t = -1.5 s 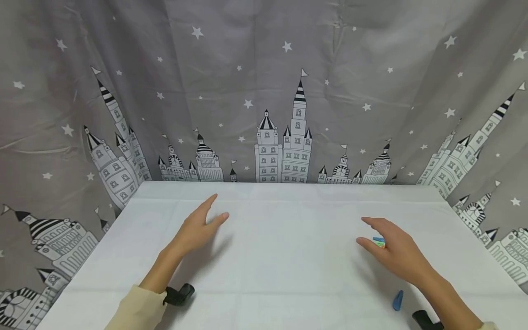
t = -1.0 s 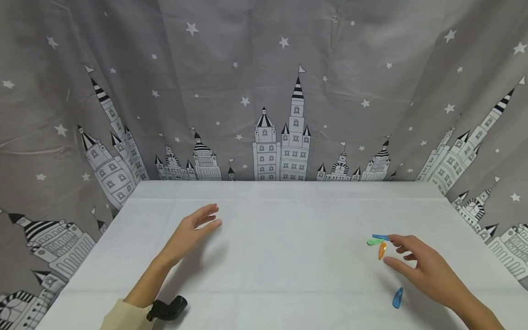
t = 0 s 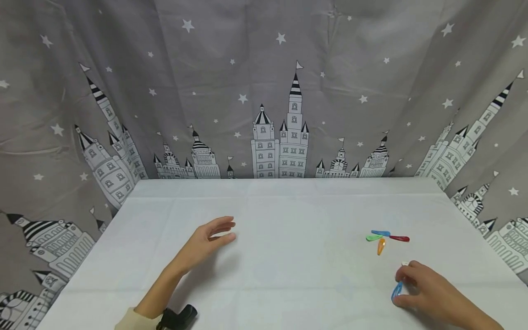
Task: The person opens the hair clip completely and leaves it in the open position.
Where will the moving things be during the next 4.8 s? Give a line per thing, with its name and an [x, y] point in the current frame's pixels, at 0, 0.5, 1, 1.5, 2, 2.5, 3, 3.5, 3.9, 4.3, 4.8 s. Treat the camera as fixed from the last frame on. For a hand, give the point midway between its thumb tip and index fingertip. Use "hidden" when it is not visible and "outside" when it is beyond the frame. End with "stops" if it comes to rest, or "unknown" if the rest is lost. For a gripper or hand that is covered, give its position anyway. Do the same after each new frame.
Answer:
blue snap hair clip: [397, 291] [400, 294] [388, 286] [351, 261] [320, 244] [295, 246] [286, 248] [286, 250] [286, 254] stops
left hand: [225, 226] [225, 230] [227, 231] [237, 237] [248, 235] [263, 243] [272, 250] [273, 253] [273, 256] [275, 260] [276, 262]
right hand: [383, 290] [389, 292] [381, 284] [346, 260] [316, 244] [290, 245] [282, 248] [278, 252] [279, 256] stops

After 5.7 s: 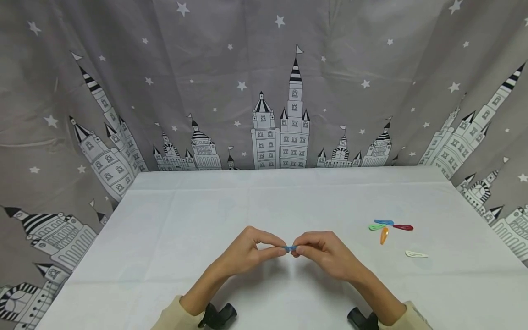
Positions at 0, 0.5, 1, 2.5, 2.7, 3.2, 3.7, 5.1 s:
blue snap hair clip: [290, 248] [288, 243] [290, 241] [277, 238] stops
left hand: [279, 252] [276, 246] [276, 244] [261, 240] [260, 240] [261, 240] [260, 235] [251, 221]
right hand: [284, 250] [282, 247] [286, 240] [273, 239] [273, 239] [273, 239] [283, 233] [374, 230]

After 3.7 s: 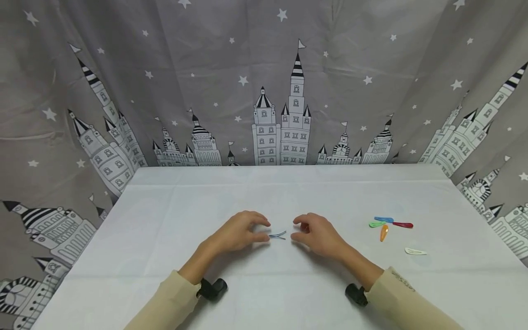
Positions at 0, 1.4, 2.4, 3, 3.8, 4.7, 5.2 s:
orange snap hair clip: [384, 233] [384, 233] [383, 238] [379, 239] [376, 236] [335, 233] [316, 238]
left hand: [260, 232] [251, 217] unknown
right hand: [283, 229] [374, 228] [376, 238] [373, 240] [370, 237] [331, 233] [312, 239]

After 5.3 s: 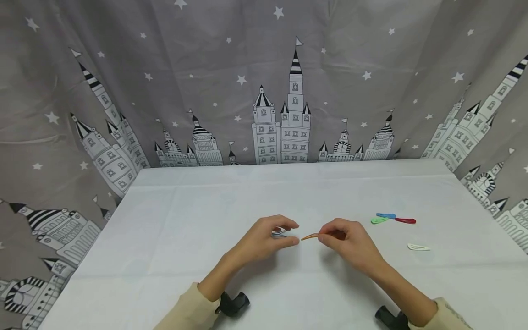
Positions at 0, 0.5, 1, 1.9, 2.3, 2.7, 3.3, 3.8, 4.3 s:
left hand: [288, 234] [295, 238] [293, 237] [294, 244] stops
right hand: [308, 236] [303, 233] [298, 238] [298, 243] stops

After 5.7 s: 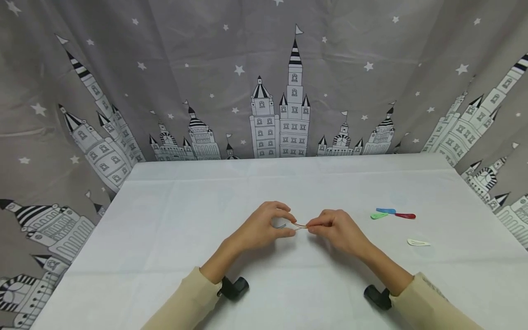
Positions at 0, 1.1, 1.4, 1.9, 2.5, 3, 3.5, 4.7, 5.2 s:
left hand: [285, 229] [285, 231] [286, 230] [285, 222] [284, 222] [283, 224] [281, 223] [260, 206] [260, 208]
right hand: [297, 230] [298, 229] [300, 227] [298, 219] [298, 219] [295, 220] [296, 220] [359, 208] [367, 209]

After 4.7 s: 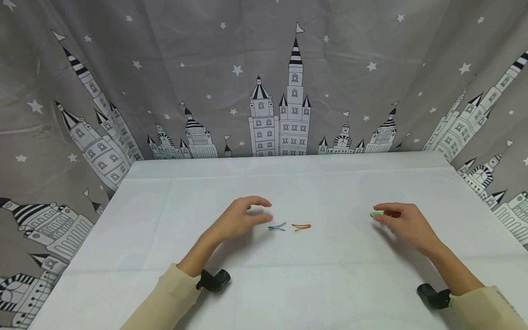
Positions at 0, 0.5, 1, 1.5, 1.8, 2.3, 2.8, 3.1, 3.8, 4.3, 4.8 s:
green snap hair clip: [376, 214] [376, 214] [376, 213] [376, 213] [376, 213] [379, 213] [378, 214] [378, 211] [364, 211] [339, 213] [309, 223]
right hand: [363, 212] [371, 212] [370, 214] [372, 217] [372, 217] [374, 215] [370, 215] [370, 210] [354, 210] [329, 214] [298, 224]

